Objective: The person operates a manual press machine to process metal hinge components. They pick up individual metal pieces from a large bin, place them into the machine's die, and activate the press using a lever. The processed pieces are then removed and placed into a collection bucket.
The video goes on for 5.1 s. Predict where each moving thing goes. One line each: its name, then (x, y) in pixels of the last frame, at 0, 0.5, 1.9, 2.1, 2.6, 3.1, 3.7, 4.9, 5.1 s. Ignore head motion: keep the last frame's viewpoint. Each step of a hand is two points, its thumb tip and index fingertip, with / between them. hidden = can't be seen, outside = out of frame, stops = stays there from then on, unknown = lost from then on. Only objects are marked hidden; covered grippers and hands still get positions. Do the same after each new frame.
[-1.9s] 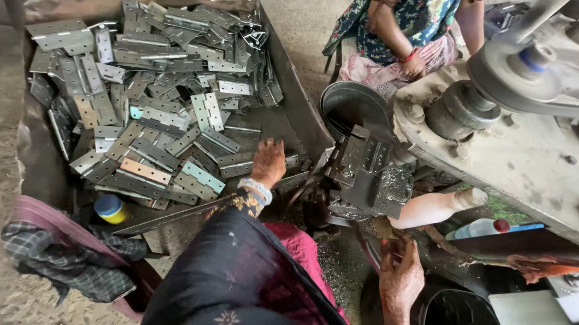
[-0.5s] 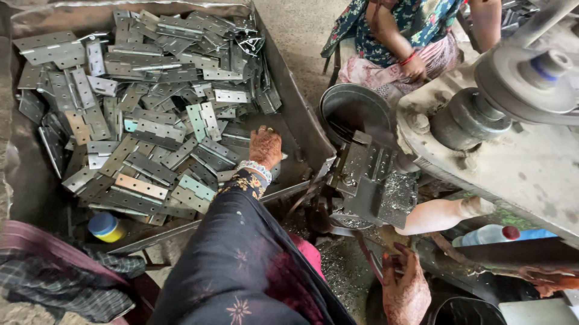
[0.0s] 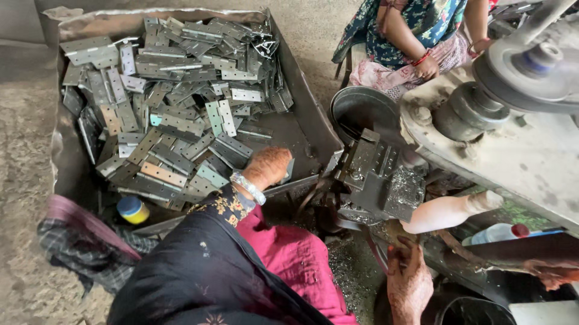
metal press lever: (375, 251) (382, 257) (377, 260) (380, 259) (372, 262) (368, 266) (372, 270) (367, 270) (373, 260)
steel hinge: (283, 171) (386, 217) (376, 186) (383, 189) (379, 175) (378, 181) (382, 174) (379, 162) (382, 164)
left hand: (284, 159)/(283, 151) (376, 219)/(374, 208) (380, 212)/(373, 195) (375, 219)/(365, 210) (380, 201)/(376, 185) (372, 212)/(372, 200) (383, 204)/(385, 186) (387, 185)/(385, 174) (383, 188)/(386, 173)
right hand: (393, 251)/(403, 240) (395, 255)/(405, 237) (379, 261)/(391, 250) (377, 259)/(390, 250) (368, 276)/(379, 278) (369, 274)/(378, 283) (371, 281)/(380, 289) (365, 279)/(377, 284) (377, 276)/(397, 267)

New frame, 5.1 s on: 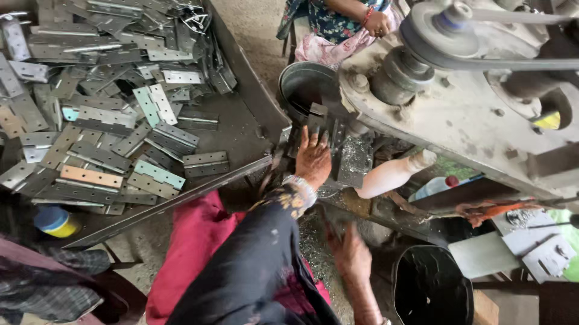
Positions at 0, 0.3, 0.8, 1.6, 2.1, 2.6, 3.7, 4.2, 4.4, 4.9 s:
metal press lever: (327, 224) (332, 215) (331, 213) (325, 226) (326, 235) (329, 237) (332, 217) (326, 216) (327, 216) (325, 232)
steel hinge: (324, 133) (330, 152) (329, 144) (327, 143) (327, 141) (329, 137) hidden hidden hidden hidden
grey steel hinge: (206, 164) (206, 164) (206, 164) (206, 164) (206, 164) (206, 164) (220, 160) (313, 156) (315, 155) (318, 149)
left hand: (327, 155)/(328, 141) (315, 185)/(320, 178) (329, 181)/(335, 161) (325, 175)/(319, 169) (327, 171)/(324, 157) (329, 164)/(328, 150) (217, 154)/(223, 151) (322, 174)/(316, 164) (317, 186)/(313, 175) (323, 176)/(318, 164)
right hand: (332, 237)/(348, 226) (347, 213)/(359, 204) (337, 218)/(348, 208) (326, 237)/(336, 236) (324, 241)/(333, 245) (324, 246)/(333, 251) (346, 211)/(355, 213) (334, 217)/(344, 209) (331, 216)/(341, 212) (325, 238)/(335, 240)

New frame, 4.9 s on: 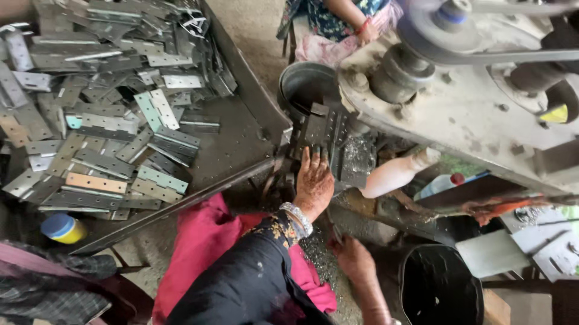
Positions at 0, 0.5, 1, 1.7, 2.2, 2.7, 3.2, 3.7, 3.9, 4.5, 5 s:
metal press lever: (334, 230) (332, 219) (331, 237) (330, 219) (338, 223) (333, 221) (333, 235) (330, 231) (332, 235) (330, 226) (338, 211)
grey steel hinge: (324, 147) (326, 140) (328, 137) (324, 136) (332, 139) (329, 143) (329, 142) (326, 139) (327, 136) (318, 125) hidden
dark folded steel hinge: (199, 124) (199, 124) (199, 124) (199, 124) (199, 124) (199, 124) (199, 124) (199, 124) (199, 124) (199, 124) (209, 130)
left hand: (329, 174)/(325, 162) (330, 167)/(326, 153) (329, 160)/(326, 148) (329, 164)/(327, 149) (345, 166)/(342, 163) (331, 171)/(326, 155) (330, 168)/(327, 152) (329, 163)/(326, 150) (330, 158)/(326, 144) (327, 151)/(325, 136) (223, 134)/(221, 139)
right hand: (333, 236)/(344, 237) (336, 238)/(343, 240) (332, 242)/(346, 237) (336, 228)/(357, 216) (331, 224)/(344, 213) (331, 227)/(349, 214) (326, 244)/(338, 243) (331, 238)/(344, 236) (330, 243)/(343, 238) (329, 245)/(339, 241) (355, 197)/(369, 187)

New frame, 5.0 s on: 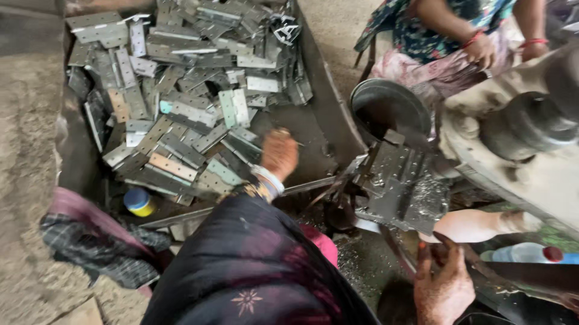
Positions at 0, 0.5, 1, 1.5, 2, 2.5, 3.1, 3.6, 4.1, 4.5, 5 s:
metal press lever: (398, 253) (399, 250) (398, 251) (399, 243) (404, 256) (399, 251) (383, 256) (382, 258) (375, 266) (375, 272) (400, 263)
dark folded steel hinge: (288, 140) (319, 168) stops
pale green and silver hinge: (234, 108) (227, 99) (287, 150) (391, 197) (412, 198) (399, 182) (399, 178) (403, 166) (402, 164) (404, 163) (407, 192)
left hand: (294, 143)/(291, 147) (259, 117)/(249, 106) (291, 142)/(293, 143) (394, 201)/(391, 205) (403, 191)/(404, 190) (393, 210)/(396, 191) (398, 203)/(395, 182) (401, 195)/(400, 177) (400, 190)/(401, 174) (405, 185)/(403, 173) (387, 226)/(394, 218)
right hand: (422, 245)/(442, 238) (421, 245)/(434, 239) (415, 247)/(428, 238) (417, 255)/(430, 241) (422, 259)/(431, 246) (412, 259)/(422, 254) (384, 270)/(393, 276) (380, 271)/(387, 283) (378, 278)/(386, 278) (372, 281)/(382, 287) (419, 263)/(439, 252)

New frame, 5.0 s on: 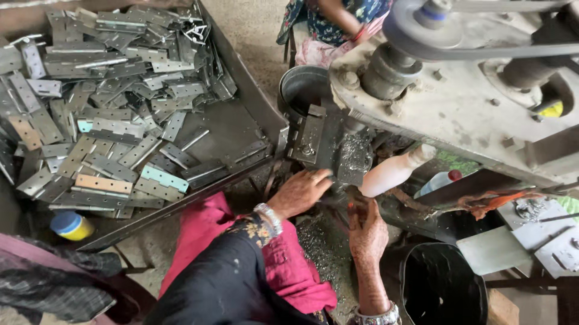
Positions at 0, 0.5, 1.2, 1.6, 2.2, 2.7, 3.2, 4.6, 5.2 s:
metal press lever: (339, 217) (338, 211) (333, 231) (333, 237) (335, 226) (333, 217) (338, 216) (332, 235) (334, 232)
pale green and silver hinge: (328, 153) (328, 152) (330, 142) (329, 137) (324, 127) hidden hidden hidden hidden
dark grey steel hinge: (206, 173) (206, 173) (206, 173) (206, 173) (206, 173) (206, 169) (322, 145) (323, 131) (327, 124)
left hand: (323, 189)/(327, 180) (324, 183)/(322, 170) (331, 165)/(326, 154) (330, 159)/(327, 145) (332, 155)/(328, 142) (213, 174)/(212, 173) (324, 157)/(324, 138) (330, 159)/(327, 149) (335, 150)/(329, 140)
right hand: (353, 211)/(366, 198) (348, 211)/(357, 207) (333, 240)/(339, 248) (335, 236)/(339, 234) (327, 238)/(338, 239) (347, 221)/(362, 203) (348, 216)/(360, 206) (334, 235)/(339, 236) (327, 239)/(341, 237)

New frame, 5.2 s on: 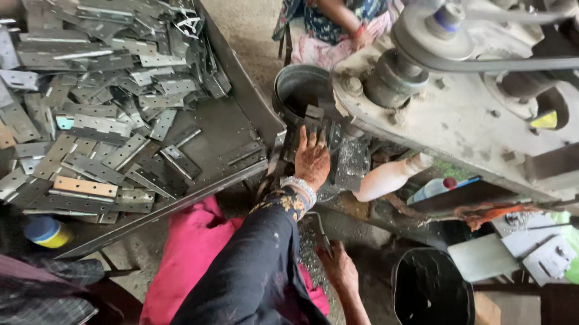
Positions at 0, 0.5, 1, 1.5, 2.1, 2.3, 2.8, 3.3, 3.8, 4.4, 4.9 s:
metal press lever: (324, 238) (330, 233) (324, 226) (329, 229) (327, 239) (327, 237) (326, 229) (325, 247) (323, 227) (332, 224) (325, 229)
dark folded steel hinge: (244, 154) (244, 154) (244, 154) (244, 154) (244, 154) (244, 154) (244, 154) (244, 154) (234, 153) (221, 151) (310, 166)
dark grey steel hinge: (322, 132) (325, 149) (320, 154) (324, 150) (323, 149) (321, 150) (322, 143) (321, 138) hidden hidden hidden
left hand: (328, 156)/(322, 146) (335, 178)/(336, 172) (320, 189)/(313, 179) (325, 178)/(318, 173) (324, 175)/(319, 166) (321, 173)/(318, 164) (321, 170)/(318, 160) (327, 159)/(322, 147) (238, 161)/(230, 139) (224, 152)/(223, 147) (317, 186)/(313, 171)
right hand: (318, 246)/(331, 243) (336, 230)/(346, 217) (321, 235)/(339, 227) (324, 234)/(338, 226) (323, 247)/(332, 245) (326, 244)/(333, 249) (324, 245)/(333, 249) (323, 244)/(335, 242) (338, 219)/(360, 207) (342, 225)/(352, 216) (326, 233)/(344, 216)

